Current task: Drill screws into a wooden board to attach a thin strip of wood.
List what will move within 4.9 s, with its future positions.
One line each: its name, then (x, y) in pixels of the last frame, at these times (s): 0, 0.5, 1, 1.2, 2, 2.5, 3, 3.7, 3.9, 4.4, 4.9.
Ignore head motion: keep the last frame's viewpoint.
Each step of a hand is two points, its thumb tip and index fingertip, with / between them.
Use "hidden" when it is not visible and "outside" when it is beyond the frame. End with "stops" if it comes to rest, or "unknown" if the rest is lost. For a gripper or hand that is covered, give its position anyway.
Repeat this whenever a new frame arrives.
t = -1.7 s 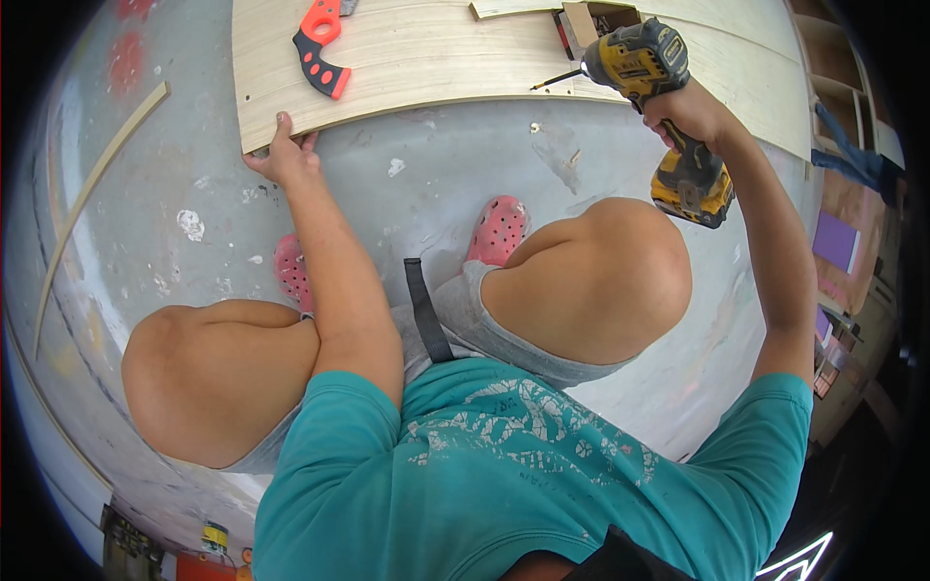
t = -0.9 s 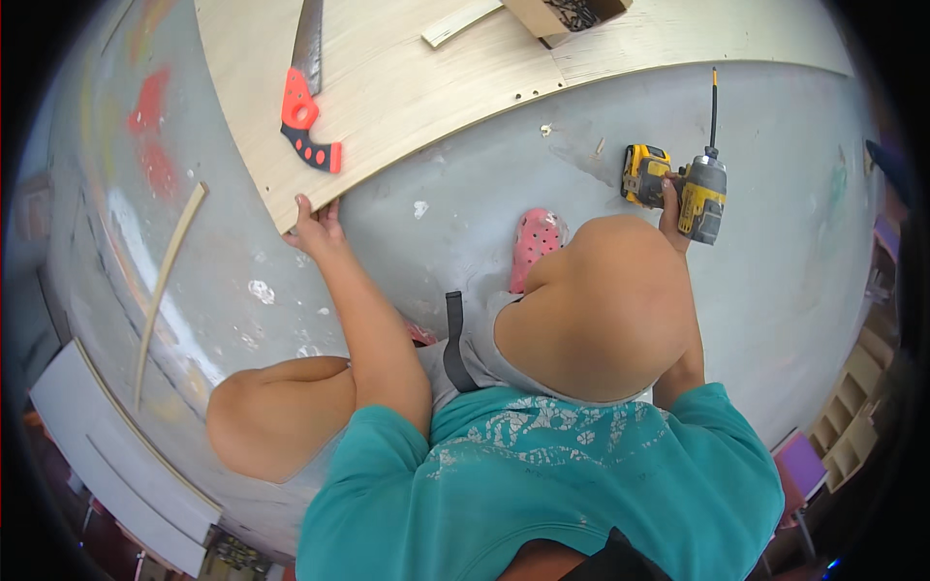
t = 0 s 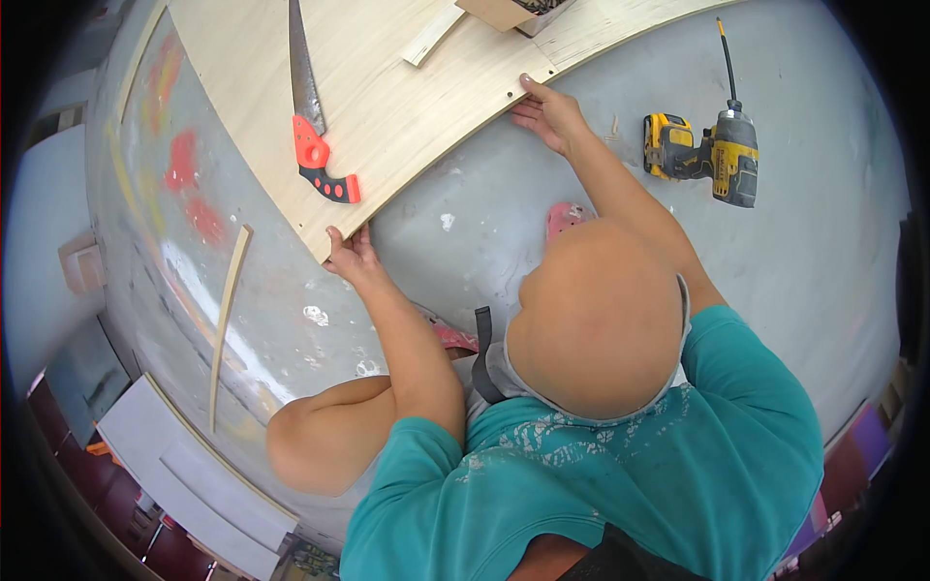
yellow and black cordless drill: (708, 154) (708, 154) (708, 154) (698, 151) (592, 142) (586, 130) (557, 75) (537, 77) (538, 77) (538, 79) (684, 132)
left hand: (333, 225)/(319, 240) (452, 126)/(462, 126) (466, 123)/(465, 119) (460, 132)/(460, 130) (436, 154)/(438, 148) (434, 152)/(435, 145) (435, 148)/(436, 142) (428, 147)/(427, 139) (428, 146)/(427, 139) (432, 145)/(431, 140) (474, 124)/(459, 113)
right hand: (521, 78)/(518, 89) (509, 79)/(505, 87) (654, 206)/(683, 193) (661, 151)/(684, 128) (529, 203)/(532, 186) (514, 186)/(526, 181) (493, 142)/(490, 127) (467, 142)/(467, 127) (471, 138)/(473, 125) (472, 141)/(485, 135) (642, 160)/(636, 131)

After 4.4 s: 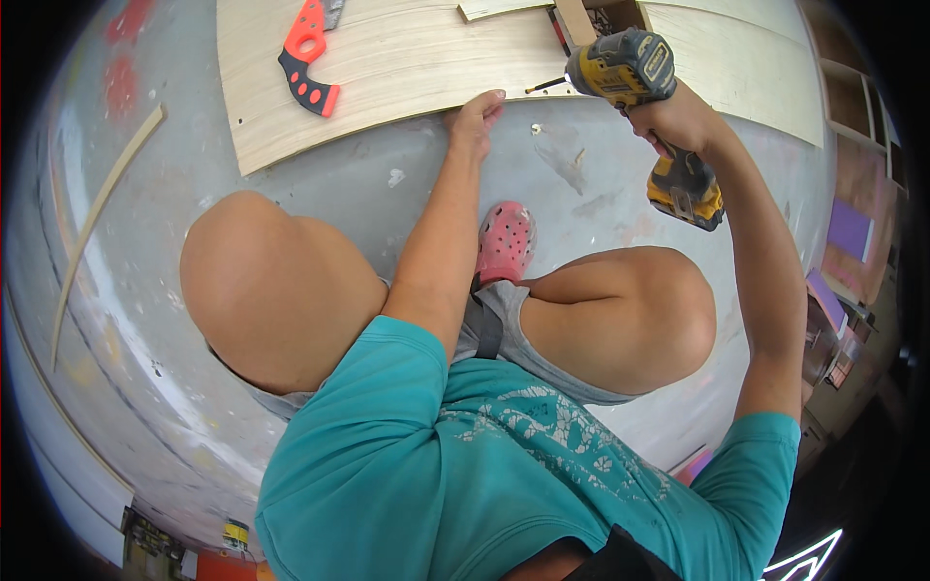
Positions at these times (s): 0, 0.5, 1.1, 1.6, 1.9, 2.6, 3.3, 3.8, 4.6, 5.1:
yellow and black cordless drill: (654, 107) (699, 189) (702, 226) (700, 236) (683, 234) (697, 225) (728, 224) (728, 252) (719, 214) (721, 261)
open cardboard box of screws: (596, 19) (596, 19) (596, 19) (596, 19) (596, 19) (602, 23) (586, 12) (613, 39) (505, 8) (595, 25)
left hand: (498, 94)/(493, 89) (542, 99)/(527, 82) (683, 116)/(671, 118) (675, 44)/(669, 39) (656, 59)/(649, 50) (670, 37)/(670, 34) (708, 51)/(699, 51) (715, 61)/(713, 62) (670, 70)/(665, 55) (726, 116)/(722, 97)
right hand: (639, 124)/(644, 126) (687, 198)/(689, 178) (695, 216)/(710, 206) (683, 226)/(685, 215) (686, 224)/(688, 212) (693, 216)/(709, 207) (725, 222)/(730, 220) (725, 245)/(732, 237) (718, 218)/(720, 209) (713, 269)/(711, 259)

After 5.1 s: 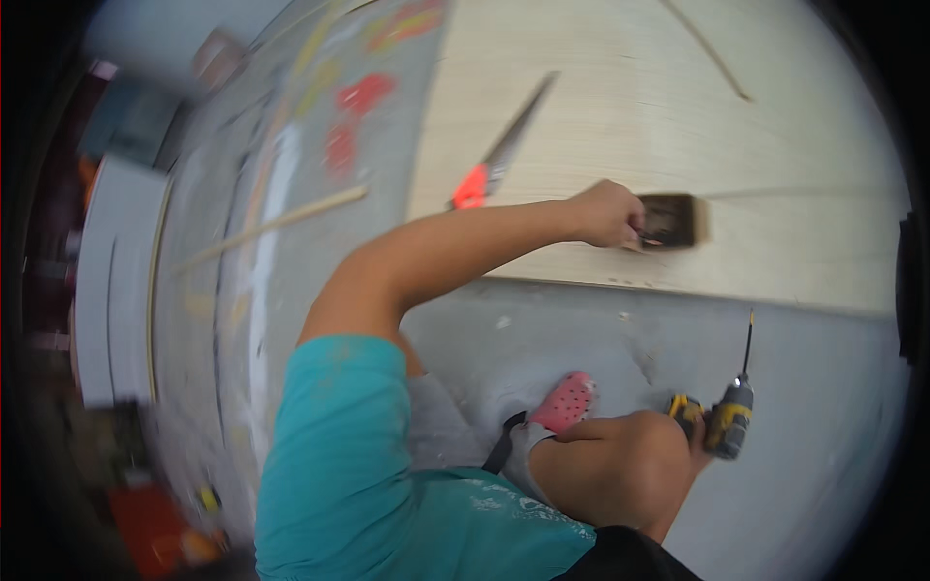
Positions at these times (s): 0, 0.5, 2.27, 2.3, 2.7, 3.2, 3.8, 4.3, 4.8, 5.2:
yellow and black cordless drill: (718, 421) (424, 348) (355, 294) (354, 294) (333, 282) (321, 258) (315, 256) (306, 258) (302, 255) (301, 252)
small black screw: hidden hidden (392, 268) (391, 266) (387, 258) (386, 258) (349, 263) (342, 269) stops
left hand: (631, 240)/(633, 229) (297, 293)/(304, 289) (350, 259)/(353, 258) (349, 259)/(352, 258) (344, 258)/(347, 256) (345, 258)/(346, 258) (347, 270)/(350, 262) (345, 274)/(345, 269) (344, 264)/(346, 270) (345, 262)/(348, 268)
right hand: (698, 420)/(702, 414) (418, 371)/(423, 353) (346, 302)/(361, 293) (345, 301)/(360, 291) (328, 292)/(339, 281) (317, 270)/(327, 265) (309, 266)/(326, 258) (302, 269)/(315, 263) (298, 266)/(310, 262) (297, 263)/(311, 258)

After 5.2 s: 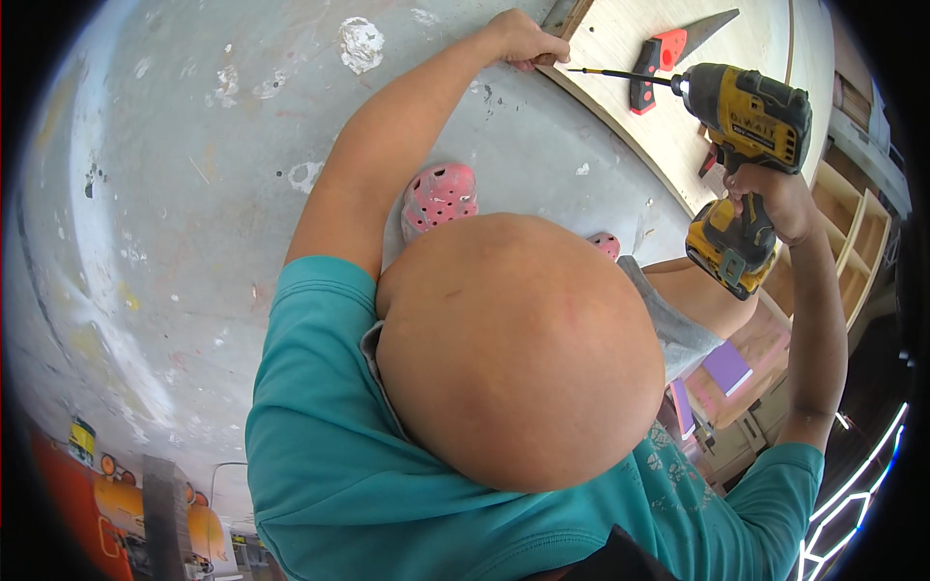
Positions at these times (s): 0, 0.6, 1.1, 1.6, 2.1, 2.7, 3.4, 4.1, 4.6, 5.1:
yellow and black cordless drill: (745, 151) (736, 144) (729, 141) (721, 132) (719, 121) (726, 147) (777, 380) (745, 339) (757, 351) (735, 357)
open cardboard box of screws: hidden hidden hidden hidden hidden hidden (755, 221) (733, 156) (720, 157) (720, 157)
small black screw: hidden hidden hidden hidden hidden hidden hidden hidden (769, 251) (741, 259)
left hand: (565, 59)/(541, 61) (566, 58)/(544, 59) (566, 51)/(548, 59) (563, 48)/(546, 55) (566, 45)/(547, 51) (584, 63)/(564, 63) (772, 236)/(773, 233) (776, 219)/(774, 217) (777, 245)/(774, 245) (742, 259)/(740, 259)
right hand: (742, 186)/(716, 149) (732, 178)/(708, 144) (726, 175)/(705, 144) (719, 162)/(695, 127) (718, 155)/(702, 128) (741, 181)/(735, 134) (775, 388)/(777, 374) (744, 346)/(745, 335) (746, 354)/(755, 346) (725, 364)/(726, 356)

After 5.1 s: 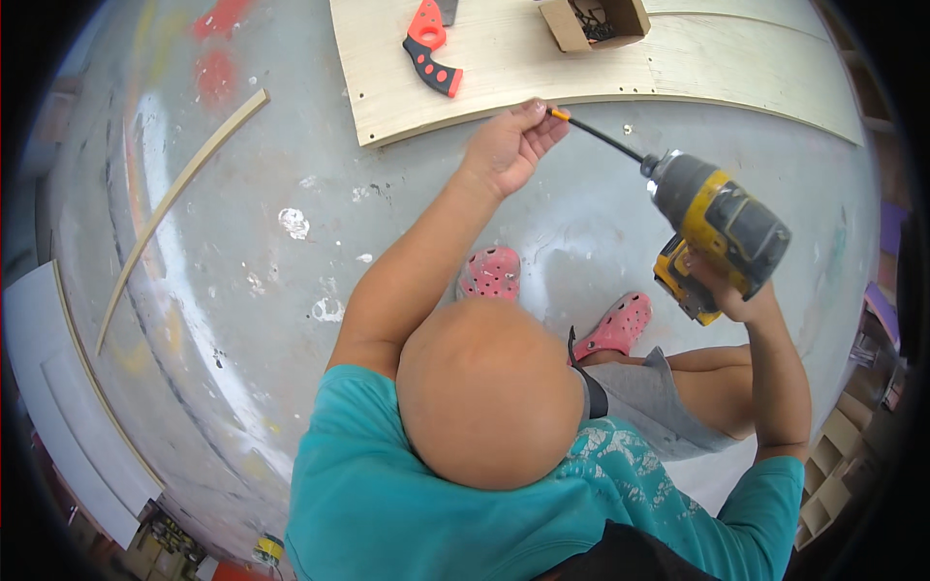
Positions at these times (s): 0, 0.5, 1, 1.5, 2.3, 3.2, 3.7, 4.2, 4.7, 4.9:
yellow and black cordless drill: (712, 235) (645, 198) (616, 134) (614, 64) (591, 54) (593, 60) (595, 63) (713, 182) (775, 198) (809, 204)
open cardboard box of screws: (596, 20) (596, 20) (596, 20) (596, 20) (596, 20) (596, 20) (596, 20) (596, 20) (623, 33) (683, 178)
small black screw: (543, 107) (535, 125) (526, 101) (517, 89) (510, 86) (510, 90) (510, 93) (588, 65) (675, 45) hidden
left hand: (538, 106)/(548, 108) (522, 129)/(534, 130) (511, 108)/(521, 106) (501, 108)/(503, 110) (484, 92)/(481, 94) (484, 86)/(480, 89) (487, 93)/(484, 95) (539, 79)/(544, 52) outside (796, 134)/(789, 124)
right hand: (692, 262)/(694, 246) (632, 218)/(634, 207) (610, 155)/(611, 148) (612, 89)/(610, 90) (585, 72)/(591, 71) unknown

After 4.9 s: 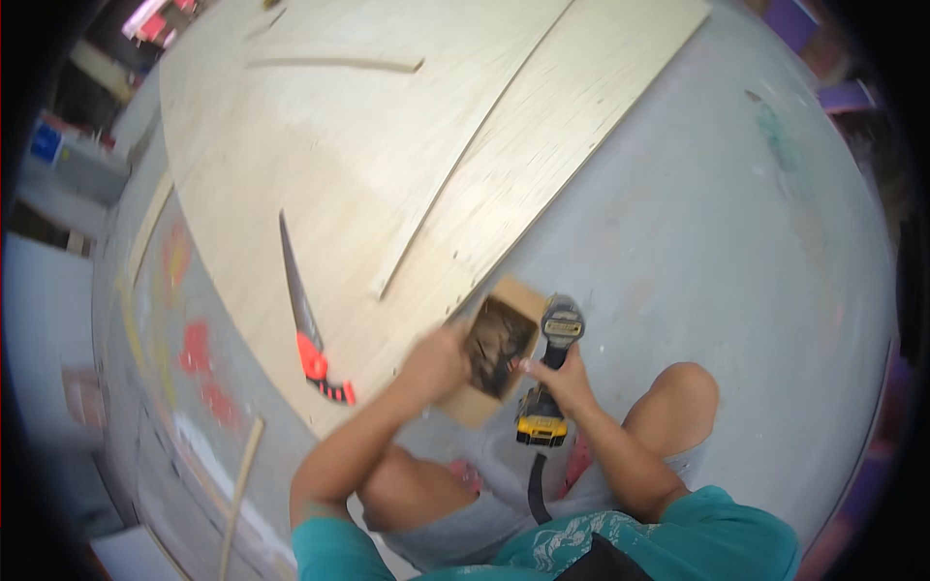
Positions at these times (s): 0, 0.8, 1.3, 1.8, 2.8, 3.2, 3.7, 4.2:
yellow and black cordless drill: (552, 360) (598, 316) hidden hidden hidden hidden hidden hidden
open cardboard box of screws: (494, 350) (520, 360) hidden hidden hidden hidden hidden hidden
long thin wooden strip: (462, 153) (488, 61) hidden hidden hidden hidden hidden hidden
left hand: (462, 350)/(465, 329) (420, 174)/(397, 165) unknown
right hand: (528, 359)/(552, 332) (573, 332)/(584, 303) unknown

